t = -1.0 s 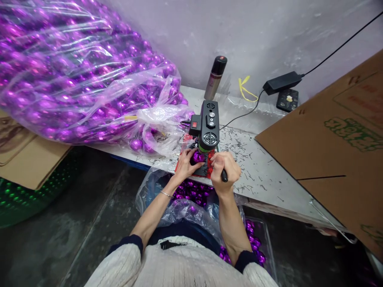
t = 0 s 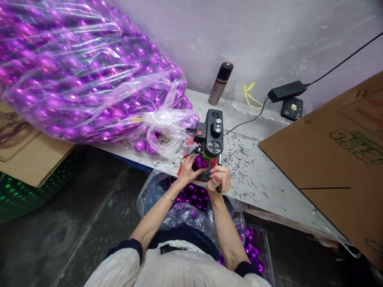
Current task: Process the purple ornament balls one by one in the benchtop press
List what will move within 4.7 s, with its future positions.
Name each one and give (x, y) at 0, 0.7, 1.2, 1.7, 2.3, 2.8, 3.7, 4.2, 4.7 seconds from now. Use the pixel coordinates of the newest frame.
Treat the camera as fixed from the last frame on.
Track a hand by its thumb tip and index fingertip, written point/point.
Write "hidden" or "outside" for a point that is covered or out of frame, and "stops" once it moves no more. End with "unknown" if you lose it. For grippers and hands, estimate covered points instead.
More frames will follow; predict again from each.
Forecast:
purple ornament ball: hidden hidden hidden hidden (174, 149) (195, 158) (201, 162) stops
black press lever handle: (219, 184) (232, 175) (223, 182) (222, 182) (223, 183) (233, 176) (229, 181) (220, 184) (219, 184)
left hand: (205, 169)/(200, 155) (205, 174)/(202, 159) (168, 144)/(169, 139) (172, 132)/(169, 125) (174, 147)/(178, 148) (199, 164)/(194, 152) (205, 168)/(201, 153) stops
right hand: (217, 177)/(210, 178) (227, 161)/(218, 172) (220, 169)/(213, 176) (219, 169)/(212, 175) (220, 169)/(213, 176) (226, 160)/(219, 170) (222, 166)/(216, 173) (216, 175)/(210, 177) (217, 177)/(210, 178)

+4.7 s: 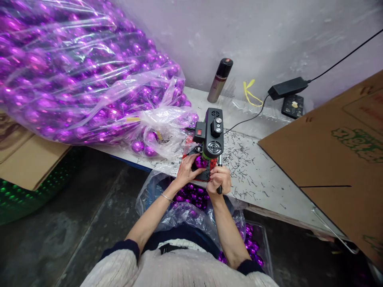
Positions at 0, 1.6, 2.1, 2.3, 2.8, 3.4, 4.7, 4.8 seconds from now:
purple ornament ball: hidden hidden (173, 146) (184, 161) (197, 160) (201, 161) (198, 168) (199, 173)
black press lever handle: (219, 185) (222, 184) (223, 184) (230, 181) (228, 182) (224, 185) (232, 180) (232, 180)
left hand: (204, 168)/(200, 155) (188, 131)/(189, 131) (179, 147)/(175, 140) (184, 159)/(185, 155) (202, 166)/(195, 151) (205, 169)/(199, 154) (201, 176)/(196, 160) (201, 181)/(198, 166)
right hand: (217, 178)/(210, 179) (218, 172)/(211, 178) (219, 170)/(211, 177) (224, 165)/(216, 173) (222, 167)/(214, 173) (219, 171)/(211, 175) (226, 165)/(216, 174) (225, 166)/(216, 175)

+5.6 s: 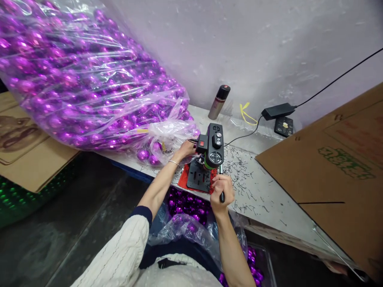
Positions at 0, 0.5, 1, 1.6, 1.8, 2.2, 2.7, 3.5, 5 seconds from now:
purple ornament ball: hidden (180, 151) (191, 170) (198, 171) (196, 170) (193, 166) (201, 174) (202, 173) hidden
black press lever handle: (222, 194) (223, 194) (223, 194) (223, 194) (225, 194) (227, 194) (226, 194) (220, 194) (228, 185)
large clear bag of purple balls: (93, 86) (93, 86) (93, 86) (93, 86) (93, 86) (93, 86) (93, 86) (93, 86) (80, 86)
left hand: (197, 149)/(197, 148) (180, 149)/(181, 149) (196, 173)/(190, 160) (202, 177)/(196, 164) (202, 176)/(195, 164) (196, 173)/(192, 159) (203, 180)/(200, 166) (206, 179)/(202, 167) (99, 146)/(83, 149)
right hand: (219, 182)/(212, 189) (219, 182)/(211, 187) (217, 181)/(211, 186) (218, 181)/(212, 187) (218, 180)/(213, 186) (221, 179)/(214, 185) (220, 179)/(213, 186) (217, 186)/(210, 187) (190, 184)/(191, 175)

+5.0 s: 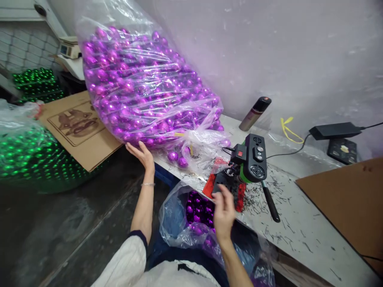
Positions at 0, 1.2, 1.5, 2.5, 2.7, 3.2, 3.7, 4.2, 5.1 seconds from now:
purple ornament ball: hidden hidden hidden hidden hidden hidden hidden (211, 191) (228, 183)
left hand: (139, 142)/(126, 142) (118, 127)/(111, 126) (136, 114)/(123, 113) (143, 125)/(138, 125) (153, 121)/(160, 120) (154, 145)/(143, 139) (209, 161)/(209, 153) (211, 193)/(210, 181) (231, 192)/(226, 175)
right hand: (219, 193)/(220, 184) (172, 139)/(171, 140) (173, 154)/(174, 160) (174, 143)/(185, 131) (171, 143)/(180, 129) (186, 165)/(190, 156) (191, 182)/(187, 174) (214, 208)/(217, 194) (249, 228)/(249, 215)

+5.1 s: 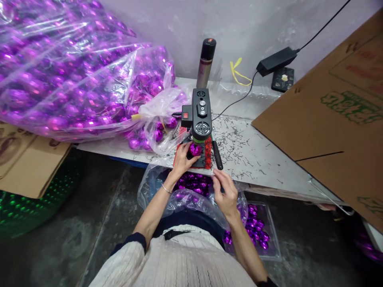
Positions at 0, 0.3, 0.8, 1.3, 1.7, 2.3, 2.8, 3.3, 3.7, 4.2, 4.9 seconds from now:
purple ornament ball: (195, 149) (196, 149) (196, 151) (197, 150) (192, 172) hidden hidden hidden hidden hidden hidden
purple ornament ball: hidden hidden hidden hidden hidden (161, 134) (191, 150) (195, 150) (195, 151) (194, 153) hidden
black press lever handle: (217, 155) (218, 158) (211, 166) (210, 167) (214, 165) (215, 164) (215, 164) (215, 164) (211, 166) (219, 162) (215, 165)
left hand: (200, 156)/(192, 142) (200, 157)/(193, 143) (201, 158)/(194, 144) (202, 157)/(195, 142) (193, 169)/(182, 147) (165, 136)/(162, 128) (196, 155)/(189, 144) (200, 157)/(194, 143) (200, 157)/(194, 143) (199, 160)/(192, 146) (169, 142)/(171, 135)
right hand: (215, 181)/(212, 171) (204, 159)/(210, 147) (208, 159)/(205, 163) (211, 155)/(207, 162) (212, 150)/(207, 160) (211, 149)/(206, 158) (211, 149)/(206, 158) (211, 151)/(205, 159) (209, 158)/(203, 161) (212, 148)/(207, 154) (214, 155)/(207, 166)

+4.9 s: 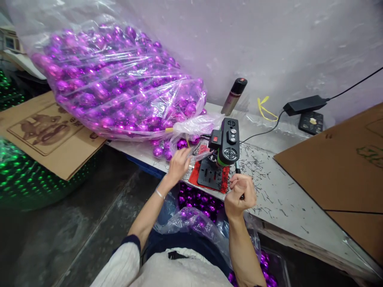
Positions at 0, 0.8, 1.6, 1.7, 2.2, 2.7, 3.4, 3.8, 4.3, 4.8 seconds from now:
purple ornament ball: (182, 144) (195, 161) (213, 171) (214, 172) (213, 171) (213, 170) (210, 178) hidden hidden hidden
purple ornament ball: hidden hidden (198, 139) (198, 139) (198, 139) (198, 139) hidden hidden (199, 152) (212, 169)
black press lever handle: (241, 191) (240, 192) (244, 192) (243, 192) (242, 193) (233, 194) (244, 192) (238, 194) stops
left hand: (190, 157)/(192, 151) (195, 159)/(192, 154) (215, 180)/(212, 164) (216, 180)/(213, 164) (215, 179)/(211, 163) (215, 180)/(212, 163) (212, 189)/(210, 172) (197, 144)/(195, 138) (197, 152)/(197, 146) (214, 177)/(208, 162)
right hand: (239, 181)/(229, 190) (237, 181)/(229, 189) (238, 179)/(230, 186) (237, 179)/(229, 186) (236, 180)/(230, 185) (230, 189)/(222, 191) (239, 179)/(231, 187) (235, 182)/(226, 189) stops

